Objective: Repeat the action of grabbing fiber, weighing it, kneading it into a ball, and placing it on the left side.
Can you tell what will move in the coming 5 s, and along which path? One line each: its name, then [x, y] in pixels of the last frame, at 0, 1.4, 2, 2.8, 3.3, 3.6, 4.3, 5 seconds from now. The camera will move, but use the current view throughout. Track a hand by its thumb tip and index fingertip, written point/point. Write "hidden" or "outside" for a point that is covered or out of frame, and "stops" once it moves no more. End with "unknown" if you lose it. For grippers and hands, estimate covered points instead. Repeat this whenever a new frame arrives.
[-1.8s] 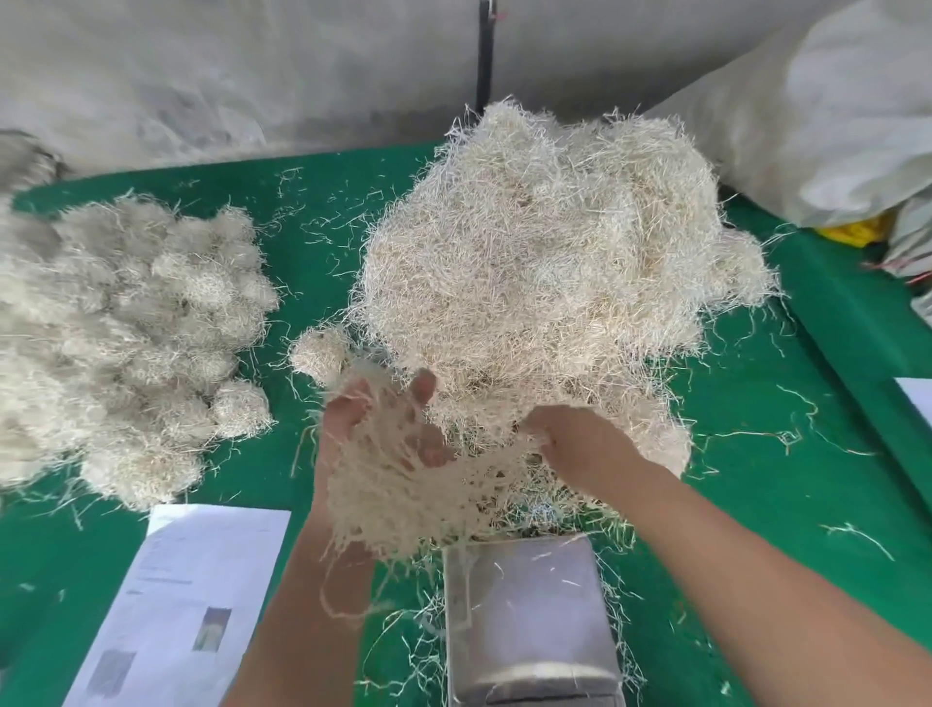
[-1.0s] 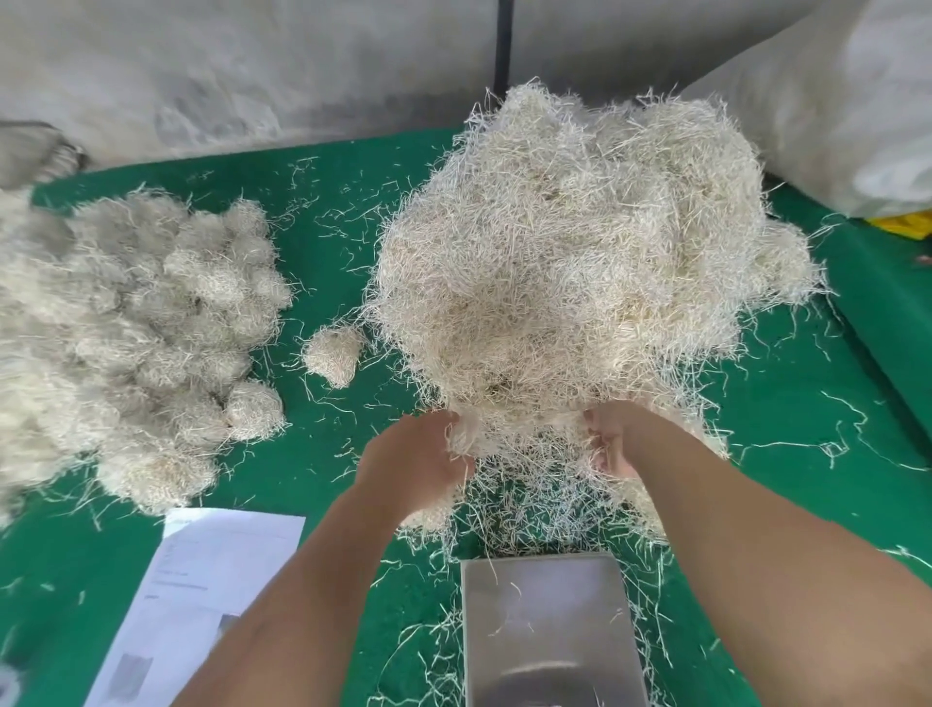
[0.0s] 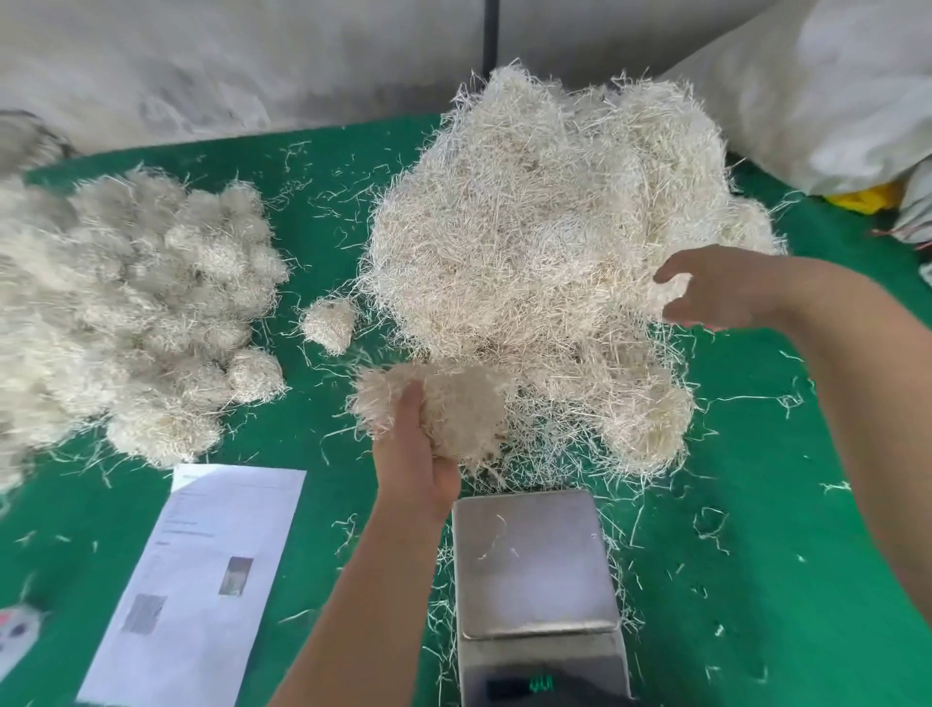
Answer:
bunch of pale straw fiber: [437, 405] [523, 550] [541, 609] [541, 609] [541, 609] [541, 609] [539, 572] [535, 528]
left hand: [428, 384]/[436, 393] [488, 529]/[481, 498] [475, 566]/[437, 521] [504, 582]/[508, 537] [489, 598]/[495, 557] [493, 598]/[485, 542] [467, 561]/[464, 525] [514, 490]/[542, 490]
right hand: [658, 310]/[656, 279] [558, 535]/[575, 484] [558, 562]/[559, 518] [571, 584]/[576, 516] [582, 584]/[581, 529] [576, 593]/[584, 525] [592, 540]/[596, 508] [520, 512]/[520, 487]

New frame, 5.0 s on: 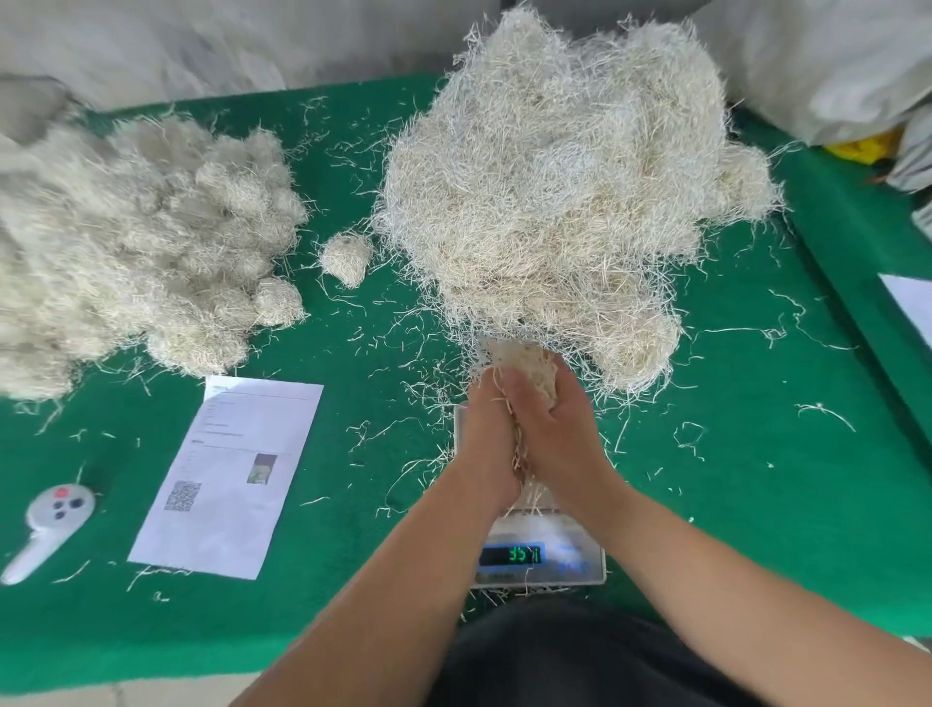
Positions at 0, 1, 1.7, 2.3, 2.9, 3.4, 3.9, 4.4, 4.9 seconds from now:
bunch of pale straw fiber: [521, 382] [513, 200] [581, 212] [682, 119] [799, 96] hidden hidden hidden [268, 166]
left hand: [507, 370]/[533, 379] [515, 188]/[501, 150] [596, 152]/[573, 217] [600, 121]/[553, 55] [668, 69]/[721, 132] [639, 104]/[592, 57] [618, 164]/[602, 177] [459, 225]/[457, 267] [301, 202]/[260, 138]
right hand: [510, 374]/[510, 356] [497, 156]/[473, 169] [580, 150]/[574, 78] [653, 78]/[607, 59] [701, 80]/[662, 166] [648, 120]/[610, 118] [573, 183]/[564, 240] [535, 249]/[526, 228] [535, 303]/[536, 285]

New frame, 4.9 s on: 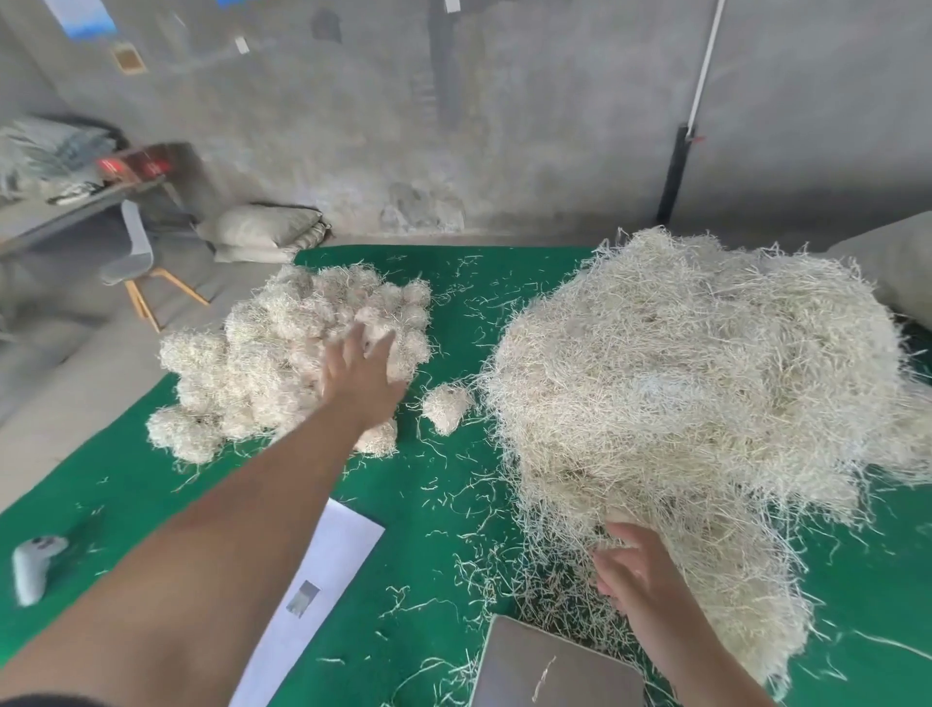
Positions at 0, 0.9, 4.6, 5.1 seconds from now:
bunch of pale straw fiber: [376, 364] [407, 418] stops
bunch of pale straw fiber: hidden [709, 539] [542, 685] [558, 687]
left hand: [403, 381]/[388, 326] [675, 550]/[640, 550] unknown
right hand: [592, 555]/[603, 524] [730, 627]/[720, 587] [541, 666]/[555, 616] [555, 668]/[554, 650]

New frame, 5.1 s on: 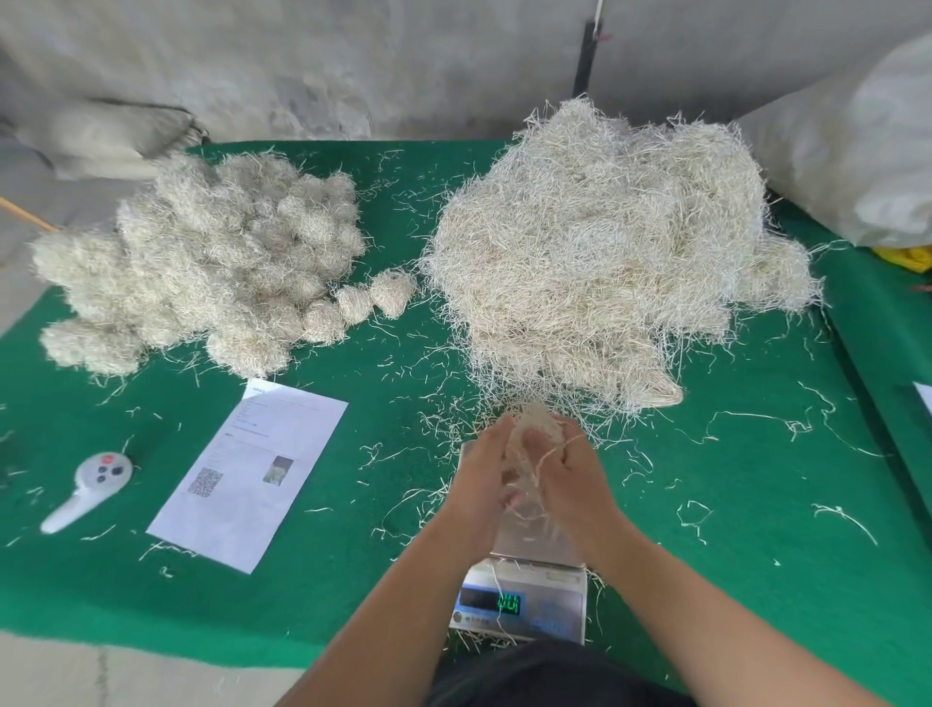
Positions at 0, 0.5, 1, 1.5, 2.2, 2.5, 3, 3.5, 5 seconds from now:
bunch of pale straw fiber: [529, 455] [521, 471] [521, 480] stops
loose tuft of pale straw fiber: hidden hidden hidden hidden hidden [650, 377] [644, 384] [610, 365] [556, 338]
right hand: [525, 440]/[523, 429] [519, 484]/[530, 442] [543, 487]/[538, 429] [559, 487]/[539, 438] [556, 482]/[545, 437] [595, 445]/[593, 412] [635, 436]/[643, 416] [603, 397]/[608, 408] [553, 404]/[552, 374]

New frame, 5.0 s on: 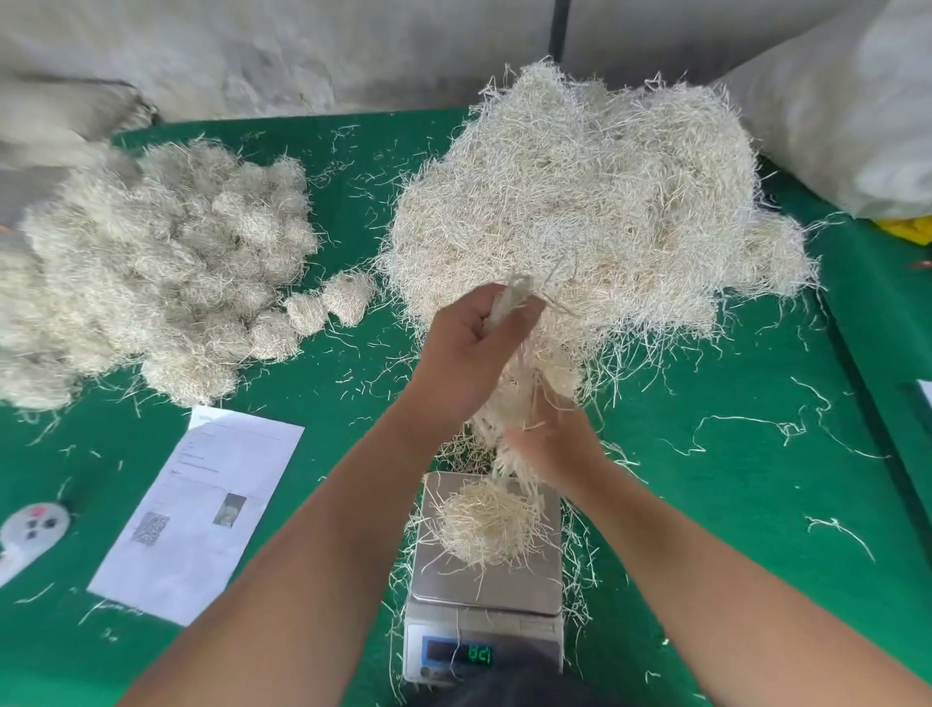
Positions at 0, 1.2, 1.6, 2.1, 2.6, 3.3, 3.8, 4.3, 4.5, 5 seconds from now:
loose tuft of pale straw fiber: [514, 372] [503, 400] [498, 494] [498, 507] [498, 507] [487, 494] [494, 453] [495, 448] [463, 465] [458, 418]
left hand: [530, 306]/[512, 338] [485, 417]/[499, 405] [451, 481]/[451, 482] [429, 493]/[417, 461] [457, 516]/[462, 482] [471, 532]/[464, 493] [474, 465]/[473, 488] [394, 484]/[398, 508] [404, 480]/[399, 509] [442, 424]/[453, 427]
right hand: [520, 432]/[519, 397] [509, 433]/[499, 431] [549, 517]/[523, 464] [579, 501]/[562, 454] [521, 531]/[515, 478] [503, 541]/[500, 517] [520, 465]/[529, 496] [637, 378]/[634, 377] [641, 373]/[645, 354] [535, 460]/[519, 418]

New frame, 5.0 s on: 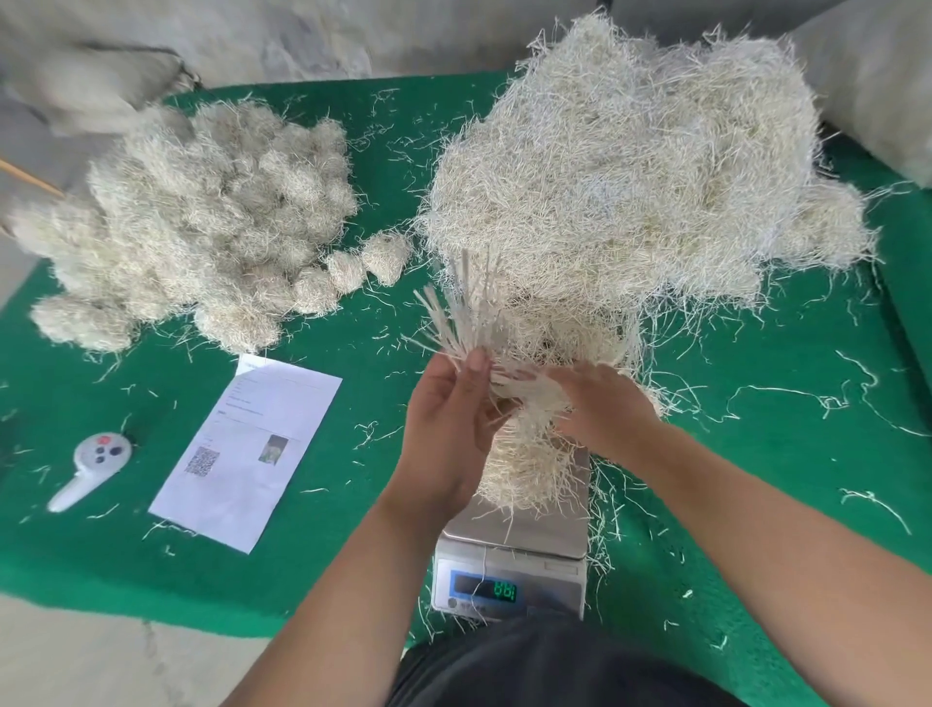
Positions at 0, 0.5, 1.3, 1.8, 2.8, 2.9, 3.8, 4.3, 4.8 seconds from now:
bunch of pale straw fiber: [524, 466] [524, 466] [518, 462] [513, 465] [513, 465] [513, 465] [509, 410] [547, 372] [512, 345]
loose tuft of pale straw fiber: [495, 364] [472, 393] hidden hidden hidden hidden hidden hidden hidden
left hand: [486, 356]/[495, 363] [443, 390]/[445, 412] [486, 428]/[491, 418] [491, 443]/[496, 412] [475, 448]/[474, 415] [469, 441]/[456, 403] [507, 369]/[524, 377] [552, 336]/[580, 356] [469, 266]/[500, 305]
right hand: [566, 414]/[552, 374] [666, 372]/[664, 363] [549, 470]/[530, 414] [536, 461]/[534, 395] [529, 473]/[523, 408] [529, 475]/[524, 407] [491, 462]/[513, 334] [520, 383]/[503, 355] [545, 291]/[512, 282]

